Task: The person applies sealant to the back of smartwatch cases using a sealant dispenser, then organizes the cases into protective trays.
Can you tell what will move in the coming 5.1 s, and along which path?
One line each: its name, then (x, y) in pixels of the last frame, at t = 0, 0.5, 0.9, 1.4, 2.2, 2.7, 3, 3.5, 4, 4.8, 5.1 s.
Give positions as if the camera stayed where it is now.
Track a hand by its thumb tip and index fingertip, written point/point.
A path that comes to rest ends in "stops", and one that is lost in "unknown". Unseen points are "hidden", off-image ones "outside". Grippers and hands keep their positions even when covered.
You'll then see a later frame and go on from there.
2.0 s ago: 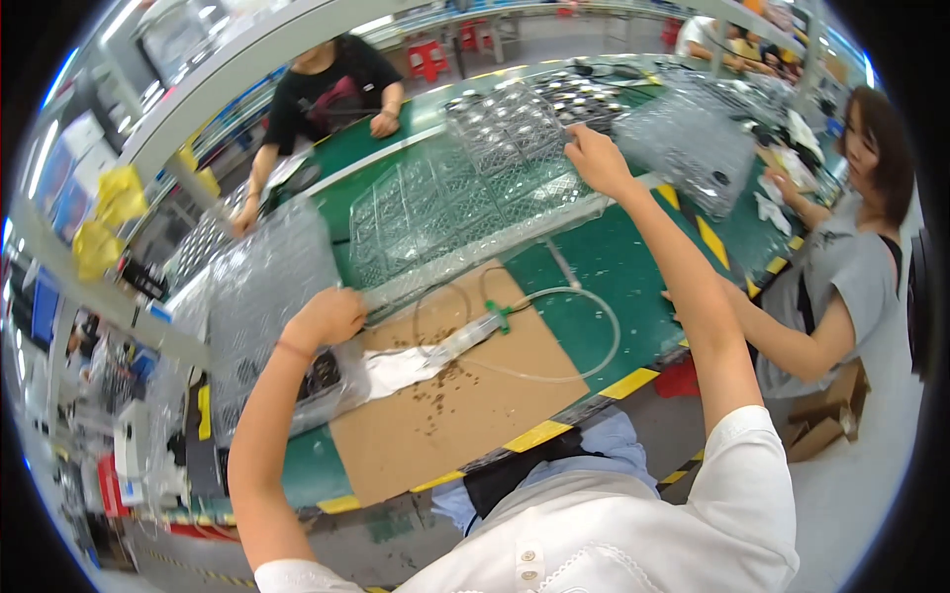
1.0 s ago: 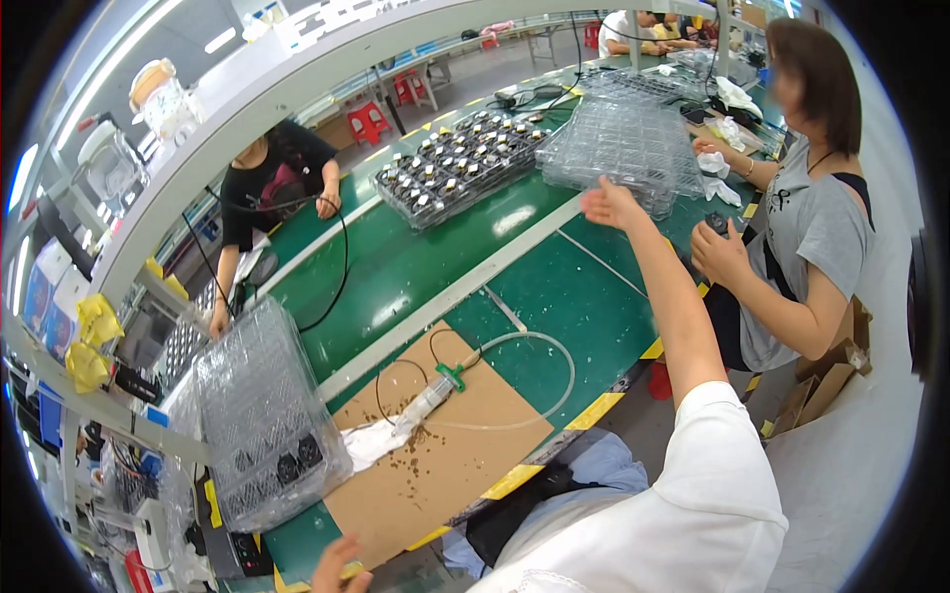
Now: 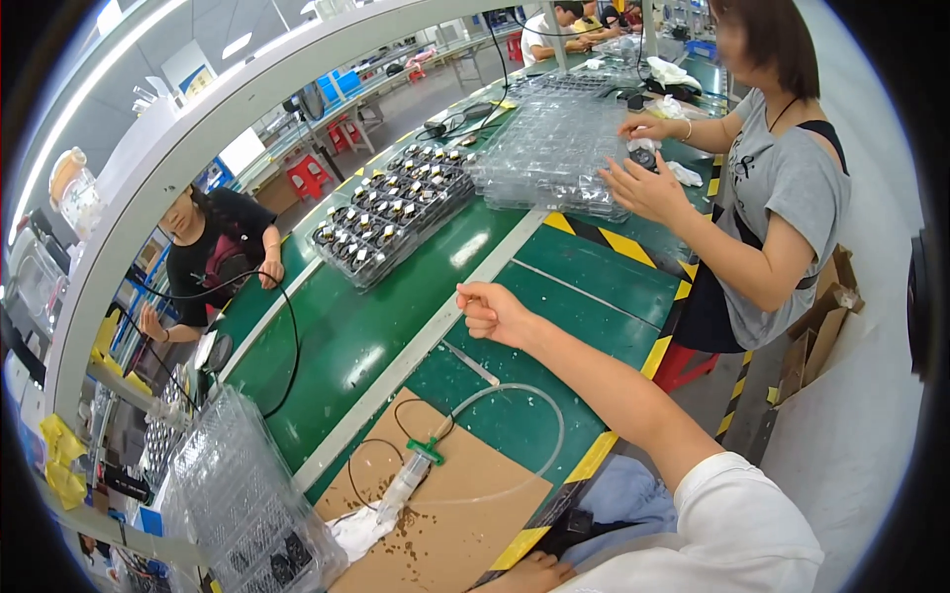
metal tweezers: (471, 363) (471, 363) (471, 363) (471, 363) (471, 363) (471, 363) (471, 363) (471, 363) (471, 363) (442, 336) (428, 318)
left hand: (553, 587)/(565, 572) (548, 591)/(558, 582) outside/(547, 576) outside/(545, 574) outside/(559, 574) stops
right hand: (461, 286)/(468, 305) (476, 274)/(476, 288) (499, 263)/(496, 267) (493, 267)/(487, 269) (491, 266)/(486, 269) (497, 265)/(492, 268) (496, 265)/(491, 266) (496, 264)/(491, 265) (466, 288)/(468, 293) (458, 339)/(465, 330) (449, 322)/(455, 313)

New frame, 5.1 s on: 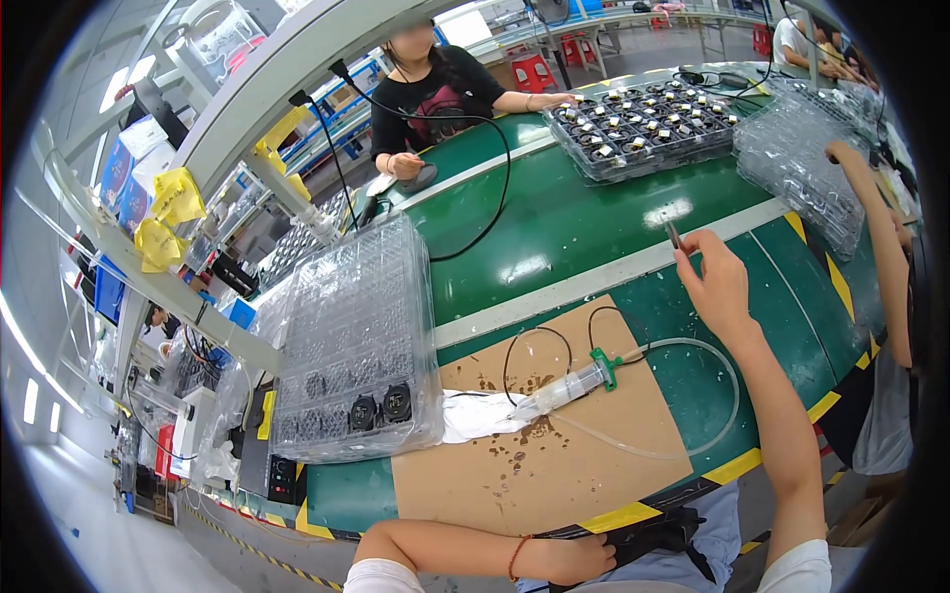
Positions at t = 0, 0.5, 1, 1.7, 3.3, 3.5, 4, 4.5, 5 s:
metal tweezers: (675, 240) (690, 256) (679, 251) (676, 247) (678, 260) (685, 252) (677, 267) (699, 267) (681, 259)
right hand: (684, 256)/(693, 251) (699, 237)/(704, 223) (690, 243)/(697, 224) (673, 266)/(677, 252) (689, 242)/(676, 241) (705, 232)/(689, 223) (686, 244)/(672, 249) (701, 231)/(689, 227) (692, 243)/(679, 244)

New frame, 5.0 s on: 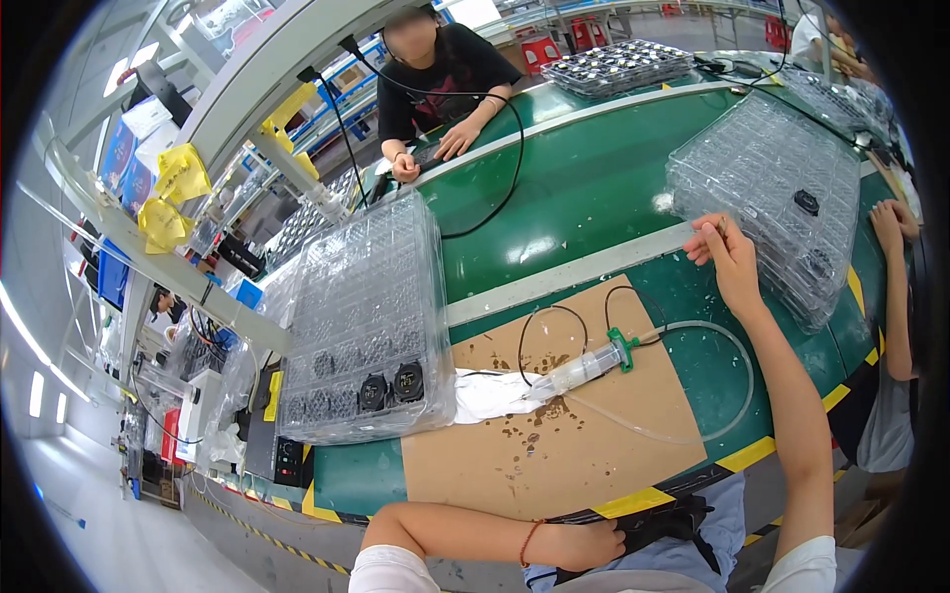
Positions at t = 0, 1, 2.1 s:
right hand: (709, 226)/(696, 227) (702, 232)/(691, 222) (715, 219)/(725, 265)

